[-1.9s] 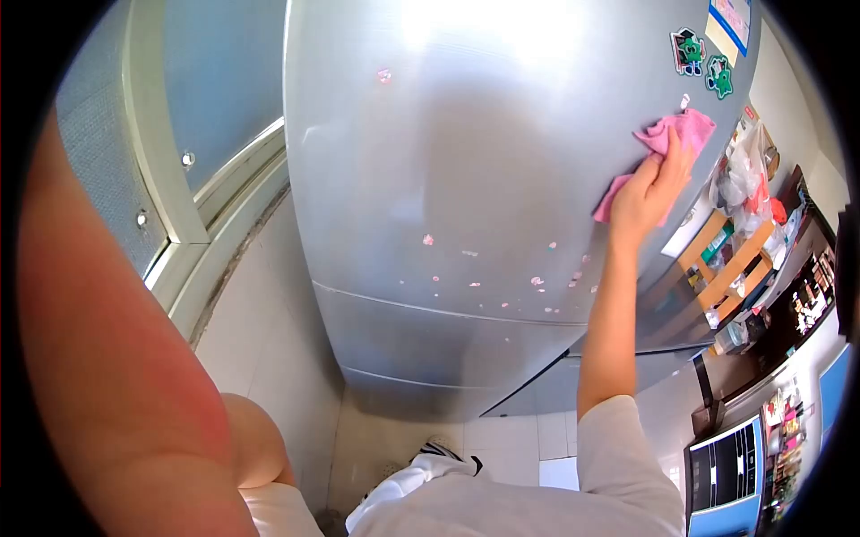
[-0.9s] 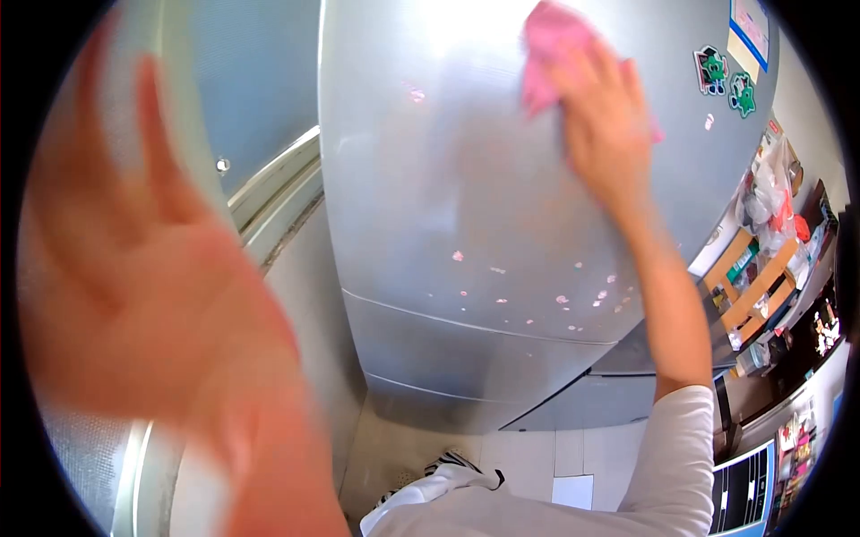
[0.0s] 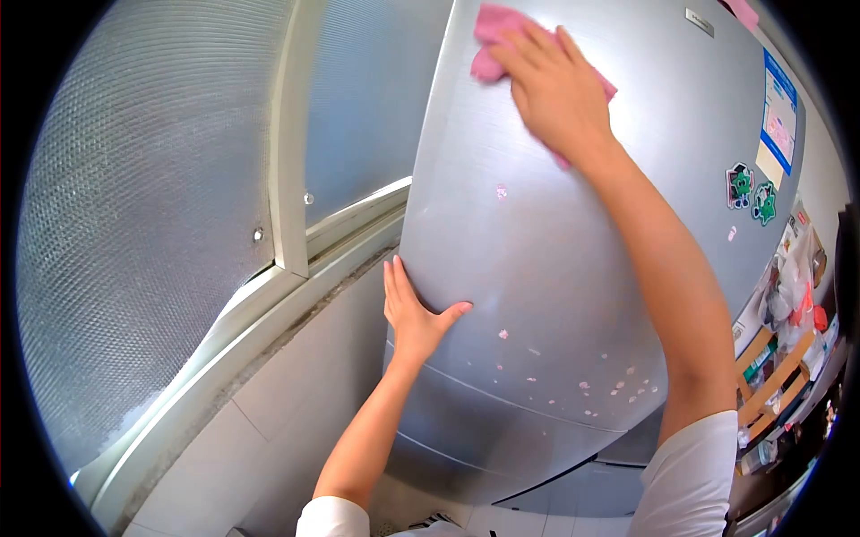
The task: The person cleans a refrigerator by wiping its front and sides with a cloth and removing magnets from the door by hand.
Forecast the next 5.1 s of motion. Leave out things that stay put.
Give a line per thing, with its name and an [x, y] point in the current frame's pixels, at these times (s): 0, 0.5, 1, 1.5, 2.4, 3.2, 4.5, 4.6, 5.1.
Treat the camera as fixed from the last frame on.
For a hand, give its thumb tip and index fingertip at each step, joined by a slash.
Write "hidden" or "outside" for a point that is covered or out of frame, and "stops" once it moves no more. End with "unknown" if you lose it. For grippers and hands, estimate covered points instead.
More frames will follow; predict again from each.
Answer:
pink cloth: [521, 56] [424, 161] [444, 271] [526, 156] [469, 110] outside [540, 222] [619, 258] [709, 305]
left hand: [469, 306]/[393, 259] [468, 308]/[390, 259] [465, 309]/[390, 260] [467, 308]/[391, 259] [460, 310]/[391, 258] [459, 310]/[395, 258] [445, 303]/[389, 251] [445, 284]/[399, 232] [735, 206]/[756, 159]
right hand: [519, 84]/[495, 61] [445, 184]/[429, 174] [450, 280]/[431, 269] [524, 189]/[507, 178] [481, 128]/[462, 130] outside [534, 251]/[519, 229] [605, 289]/[598, 269] [689, 327]/[694, 308]

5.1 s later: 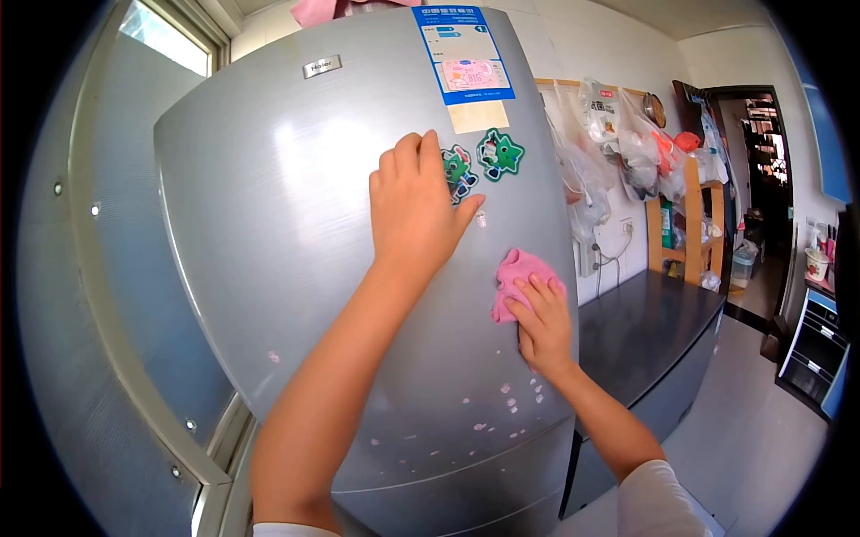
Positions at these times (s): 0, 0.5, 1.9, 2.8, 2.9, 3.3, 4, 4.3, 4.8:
pink cloth: [524, 283] [527, 290] hidden [532, 299] stops
left hand: [457, 196]/[437, 137] [457, 193]/[448, 152] [465, 195]/[472, 170] [466, 185]/[474, 168] [466, 185]/[474, 168] [475, 185]/[480, 170] [494, 159]/[481, 158] [495, 154]/[481, 156] [498, 145]/[482, 149]

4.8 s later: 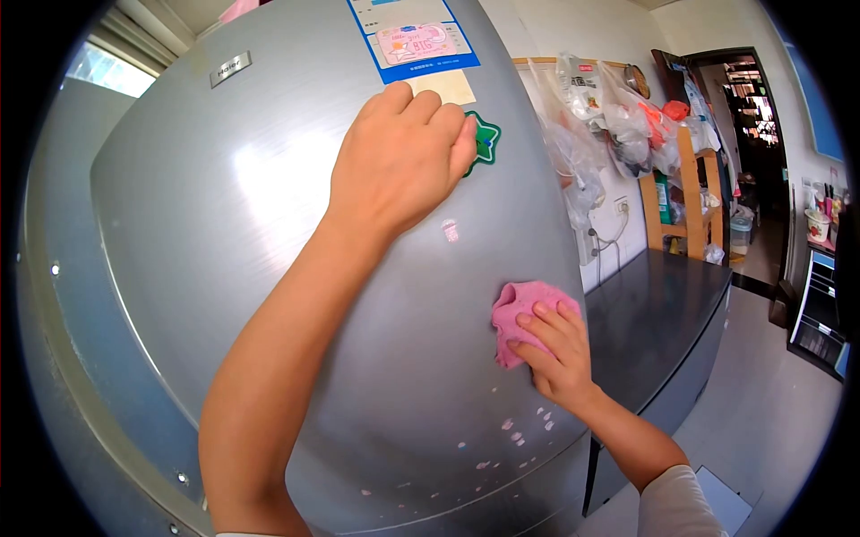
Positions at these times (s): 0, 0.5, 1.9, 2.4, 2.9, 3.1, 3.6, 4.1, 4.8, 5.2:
pink cloth: [529, 320] [530, 320] [530, 312] [443, 246] [303, 147] [248, 393] [255, 145] [251, 194] [363, 328] [432, 326]
green star magnet with gray border: hidden hidden [275, 480] [291, 493] [301, 501] [304, 503] [138, 226] [139, 200] stops
left hand: [463, 128]/[442, 135] [446, 121]/[425, 132] [214, 355]/[249, 437] unknown

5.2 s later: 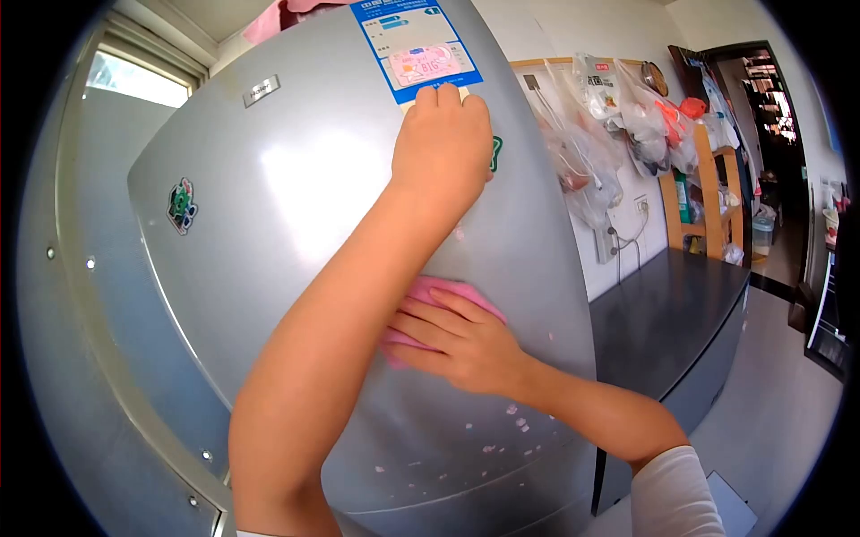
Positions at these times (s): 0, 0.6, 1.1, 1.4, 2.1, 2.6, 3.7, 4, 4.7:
pink cloth: [441, 311] [425, 311] [447, 311] [450, 309] [503, 127] [339, 84] [454, 269] stops
green star magnet with green border: [493, 153] [489, 153] hidden hidden hidden hidden hidden hidden [352, 140]
left hand: [479, 171]/[469, 118] [469, 168]/[464, 118] [524, 137]/[510, 129] [526, 144]/[513, 141] [248, 174]/[245, 218] [182, 182]/[195, 219] [414, 85]/[377, 96] [387, 82]/[359, 91] [359, 173]/[338, 114]
right hand: [425, 353]/[396, 344] [422, 356]/[397, 344] [417, 357]/[400, 348] [422, 353]/[402, 343] [493, 162]/[473, 141] [330, 108]/[307, 102] [463, 311]/[436, 295] stops

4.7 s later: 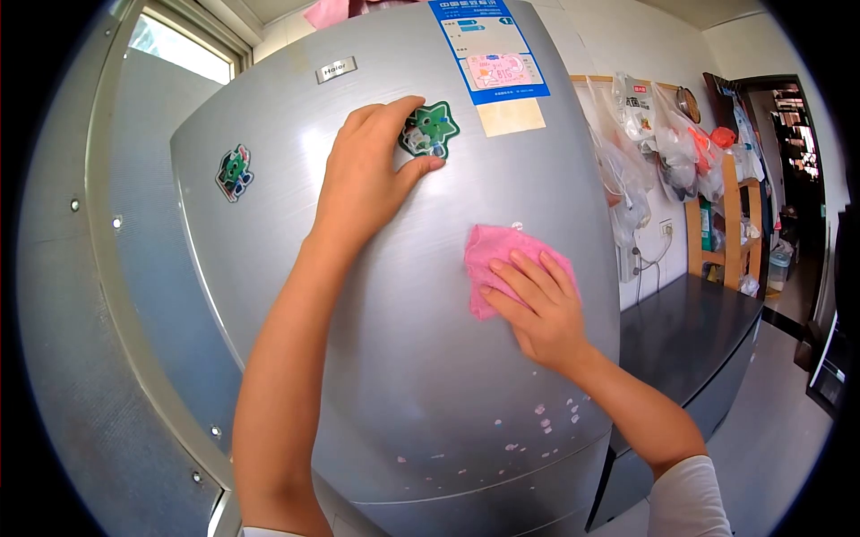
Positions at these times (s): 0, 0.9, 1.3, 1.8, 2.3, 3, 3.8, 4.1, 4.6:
pink cloth: [511, 266] [510, 265] [508, 265] [510, 263] [512, 266] [317, 367] [500, 356] [540, 152] [530, 393]
green star magnet with gray border: [235, 173] [235, 171] [257, 178] [305, 210] [302, 181] stops
left hand: [433, 164]/[420, 105] [256, 181]/[215, 168] [284, 187]/[246, 162] [333, 221]/[290, 190] [321, 197]/[288, 162] [251, 304]/[211, 311] [354, 402]/[287, 352] [368, 421]/[313, 361] [370, 421]/[312, 369]
right hand: [514, 308]/[491, 293] [518, 308]/[493, 292] [517, 305]/[494, 289] [519, 305]/[494, 289] [525, 305]/[499, 288] [331, 395]/[308, 390] [518, 375]/[497, 375] [553, 181]/[531, 162] [547, 414]/[521, 418]

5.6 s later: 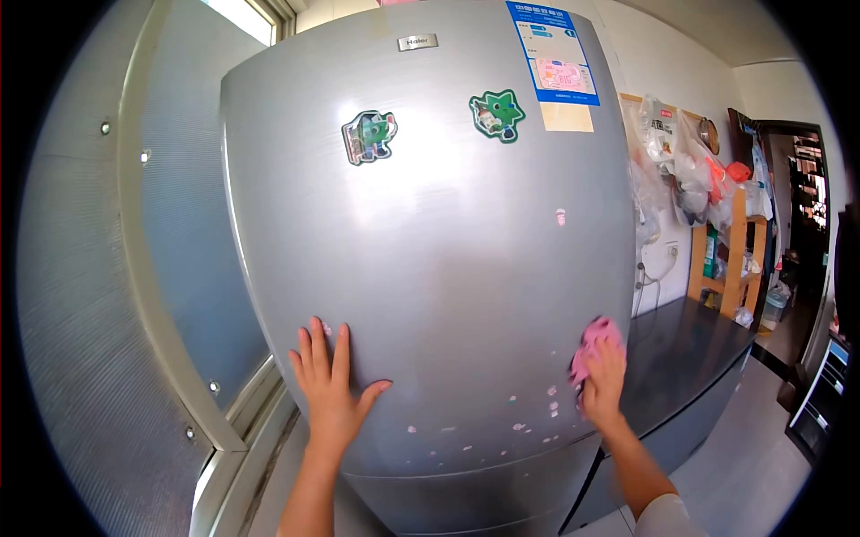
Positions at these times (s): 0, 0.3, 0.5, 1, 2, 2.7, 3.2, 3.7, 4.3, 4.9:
pink cloth: [595, 353] [590, 194] [473, 317] [559, 326] [600, 356] [532, 377] [611, 380] [633, 406] [617, 395] [616, 395]
right hand: [598, 365]/[589, 343] [590, 217]/[581, 184] [470, 353]/[457, 331] [567, 345]/[549, 337] [596, 372]/[591, 350] [531, 396]/[522, 390] [601, 396]/[607, 375] [630, 418]/[640, 399] [608, 417]/[612, 392] [609, 415]/[613, 391]

